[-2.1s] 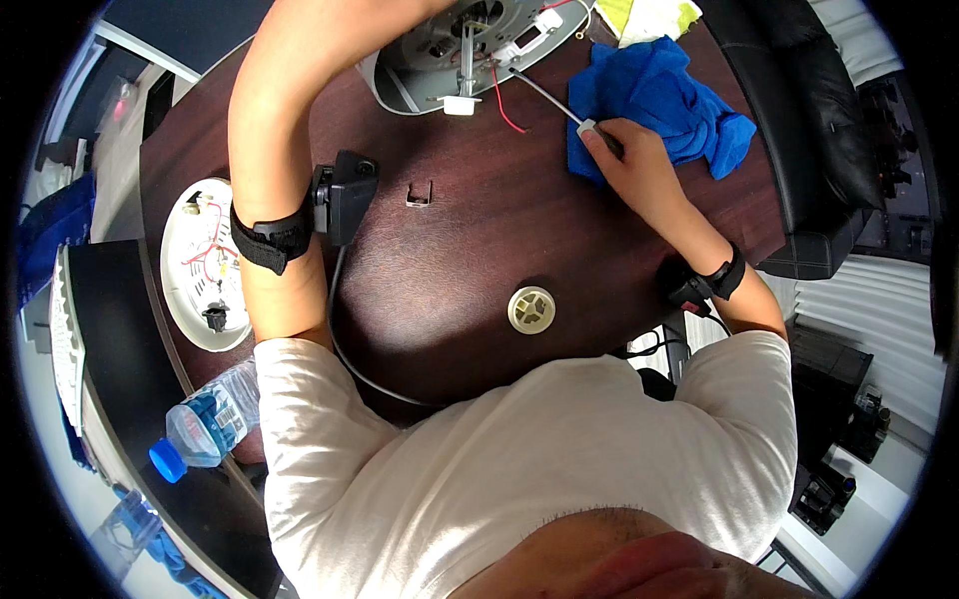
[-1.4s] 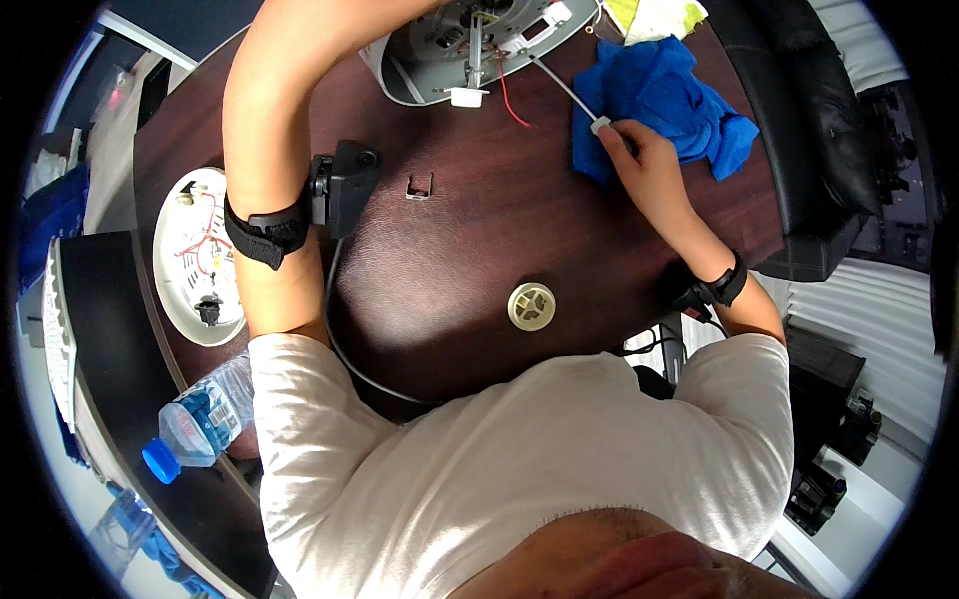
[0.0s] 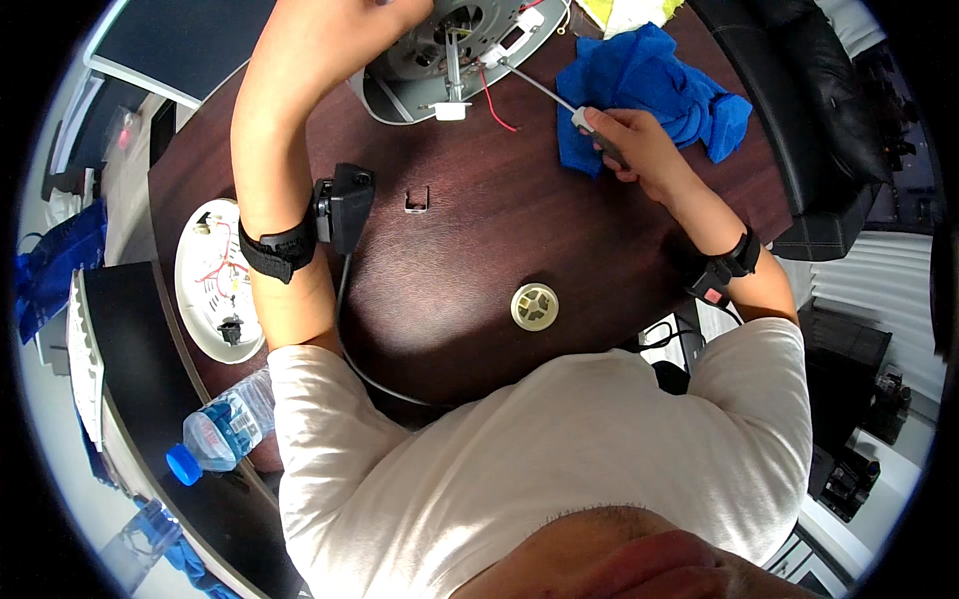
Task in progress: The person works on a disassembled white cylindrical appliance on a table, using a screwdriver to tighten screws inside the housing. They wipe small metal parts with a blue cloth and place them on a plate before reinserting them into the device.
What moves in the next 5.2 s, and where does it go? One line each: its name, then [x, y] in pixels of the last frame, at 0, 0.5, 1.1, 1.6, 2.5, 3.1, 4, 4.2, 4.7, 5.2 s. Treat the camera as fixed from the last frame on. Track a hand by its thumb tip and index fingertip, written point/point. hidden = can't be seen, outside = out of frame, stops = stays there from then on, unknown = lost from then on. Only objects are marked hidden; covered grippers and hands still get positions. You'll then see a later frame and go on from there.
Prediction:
gray and white screwdriver: [580, 117] [592, 100] [587, 109] [584, 116] [577, 122] [584, 114] [565, 83] [580, 89] [577, 107] [577, 95]
left hand: [406, 1]/outside [407, 1]/outside outside [395, 7]/outside outside [415, 3]/outside outside outside outside outside
right hand: [584, 113]/[584, 138] [594, 111]/[611, 98] [585, 117]/[599, 111] [584, 115]/[587, 131] [588, 111]/[582, 135] [587, 134]/[600, 115] [579, 101]/[579, 86] [576, 93]/[593, 69] [578, 112]/[590, 104] [588, 106]/[592, 87]

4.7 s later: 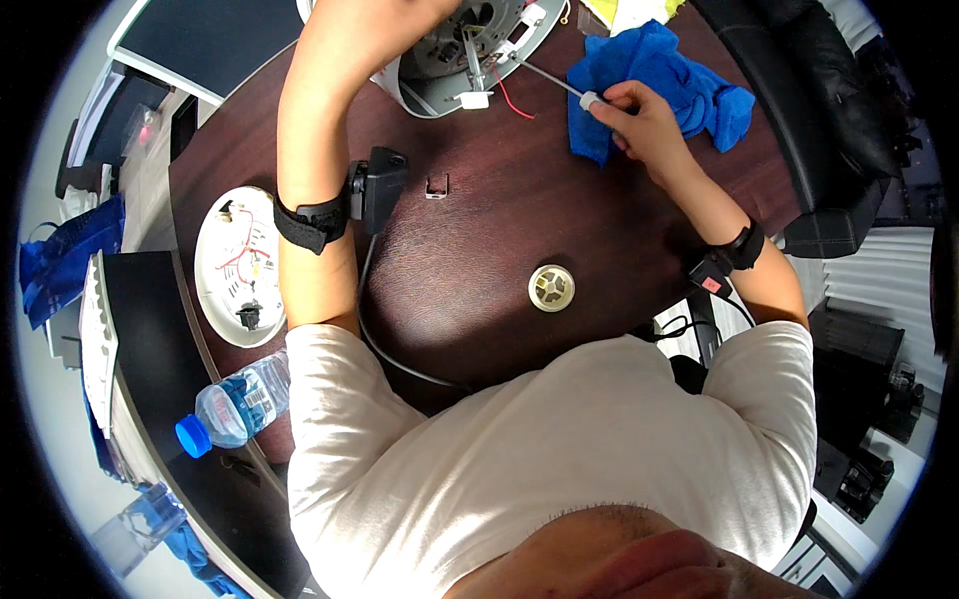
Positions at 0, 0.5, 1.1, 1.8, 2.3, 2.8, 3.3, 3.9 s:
right hand: [588, 104]/[599, 97] [597, 97]/[600, 80] [612, 91]/[584, 109] [596, 107]/[588, 115] [609, 96]/[587, 105] [589, 110]/[597, 96] [597, 111]/[595, 105] [602, 106]/[609, 93]

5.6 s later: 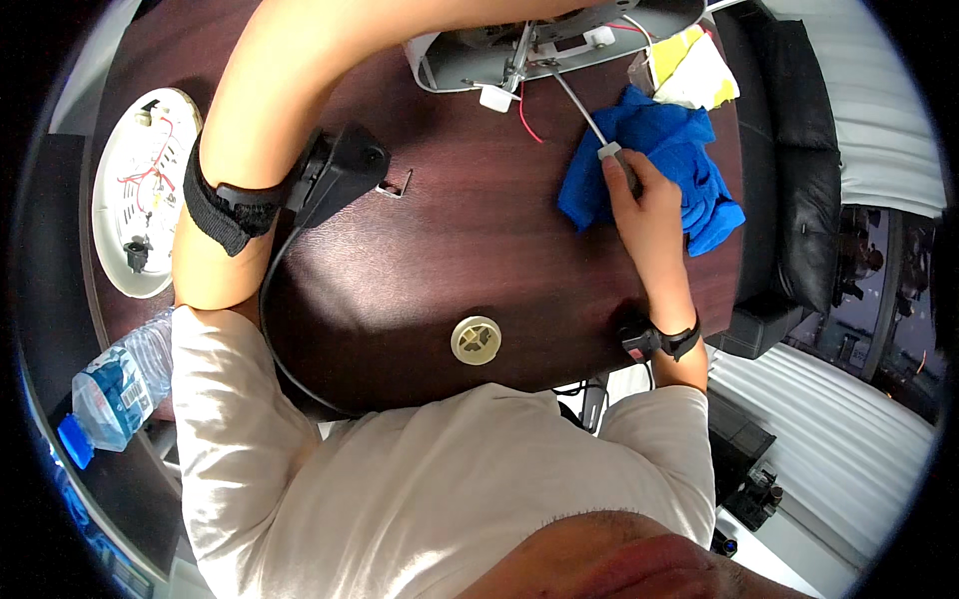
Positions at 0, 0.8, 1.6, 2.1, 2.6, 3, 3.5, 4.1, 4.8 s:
gray and white screwdriver: [607, 150] [632, 122] [623, 120] [627, 108] [610, 72] [620, 51] [658, 84] [643, 114] [618, 58]
left hand: outside outside outside outside outside outside outside [619, 29]/outside [538, 164]/[544, 152]
right hand: [607, 160]/[611, 159] [634, 122]/[648, 148] [622, 119]/[639, 137] [620, 108]/[641, 139] [618, 64]/[638, 94] [625, 64]/[648, 87] [679, 99]/[695, 114] [645, 128]/[661, 114] [628, 66]/[634, 48]

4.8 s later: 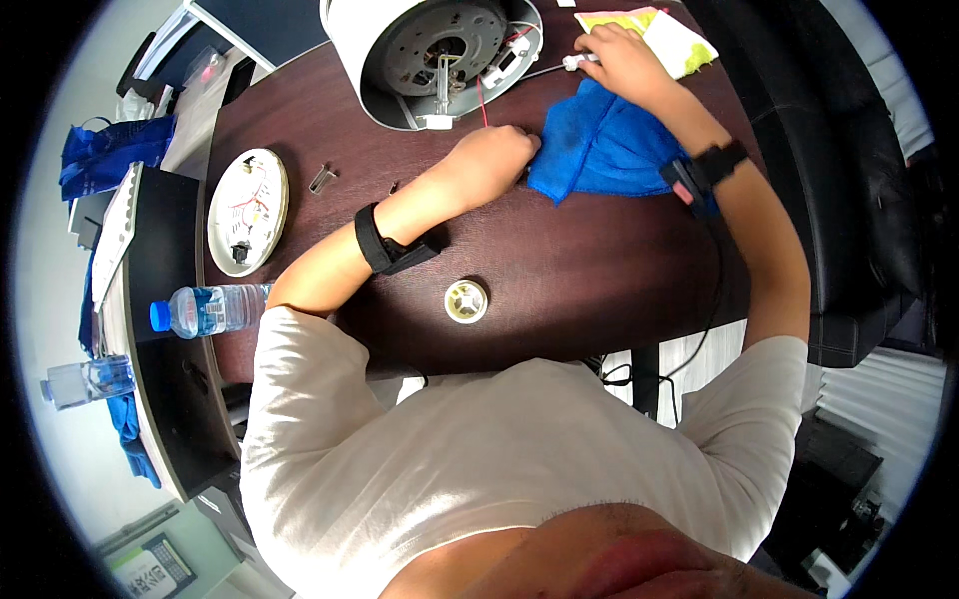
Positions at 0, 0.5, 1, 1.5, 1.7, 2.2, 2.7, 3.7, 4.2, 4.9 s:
gray and white screwdriver: [571, 63] [556, 49] stops
blue cloth: [614, 145] [646, 139] [640, 136] [598, 87] [560, 68] [521, 44] [530, 56] [498, 75] [489, 144] [479, 131]
small metal screw: [530, 166] [530, 166] [542, 114] [564, 22] [549, 8] outside outside [470, 14] [474, 30] [480, 59]
left hand: [519, 165]/[522, 154] [505, 168]/[515, 145] [529, 149]/[531, 143] [550, 33]/[561, 19] [528, 4]/outside outside outside [462, 28]/[489, 14] [453, 97]/[477, 94] [440, 74]/[488, 59]
right hand: [582, 66]/[581, 49] [565, 151]/[566, 135] [562, 159]/[561, 136] [591, 33]/[583, 15] outside outside [548, 2]/outside [487, 44]/[508, 24] [502, 99]/[485, 66] [502, 69]/[486, 30]

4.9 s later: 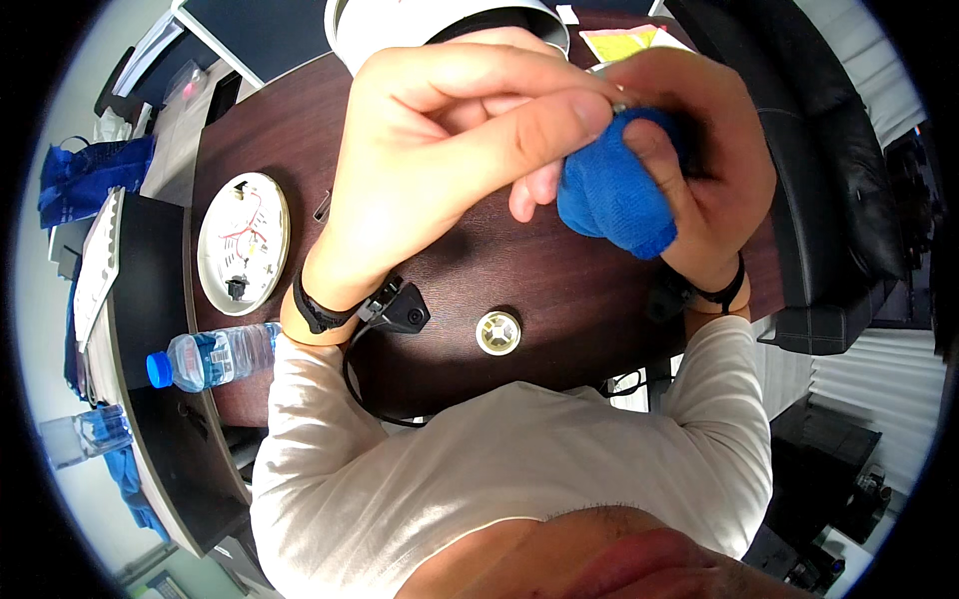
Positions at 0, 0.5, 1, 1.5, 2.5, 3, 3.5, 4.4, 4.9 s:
blue cloth: [614, 186] [620, 188] [627, 203] [638, 215] [644, 168] [621, 196] [632, 212] [640, 232] [638, 224]
small metal screw: [617, 108] [615, 115] [617, 130] [628, 156] [625, 129] [629, 141] [633, 151] [643, 180] [636, 163]
left hand: [565, 114]/[599, 101] [577, 122]/[601, 97] [590, 155]/[584, 114] [600, 176]/[593, 135] [568, 142]/[572, 108] [577, 151]/[577, 115] [573, 152]/[573, 110] [621, 206]/[617, 151] [602, 173]/[625, 135]
right hand: [631, 120]/[610, 73] [636, 128]/[609, 84] [641, 153]/[614, 72] [632, 190]/[644, 110] [665, 96]/[643, 62] [632, 130]/[625, 88] [652, 160]/[657, 91] [643, 161]/[653, 97] [638, 159]/[646, 93]

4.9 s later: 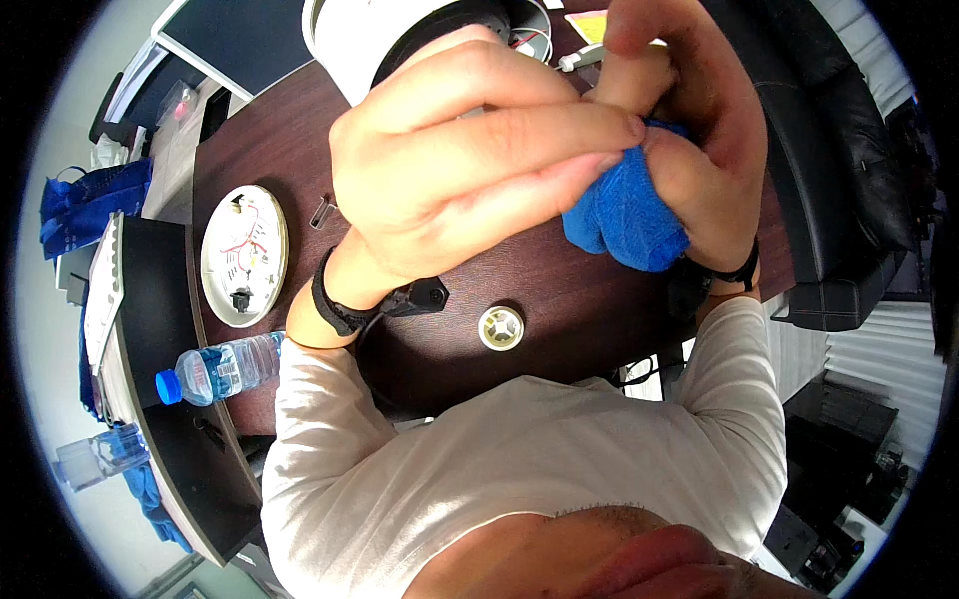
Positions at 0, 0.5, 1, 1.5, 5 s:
blue cloth: [626, 210] [614, 207] [625, 229] [628, 226] [572, 197]
small metal screw: [614, 144] [602, 126] [633, 168] [568, 91] hidden
left hand: [581, 158]/[600, 115] [593, 162]/[587, 101] [606, 187]/[603, 144] [555, 106]/[570, 70] unknown
right hand: [621, 140]/[623, 68] [619, 140]/[621, 66] [617, 142]/[620, 65] [607, 135]/[608, 58] [874, 182]/[893, 112]

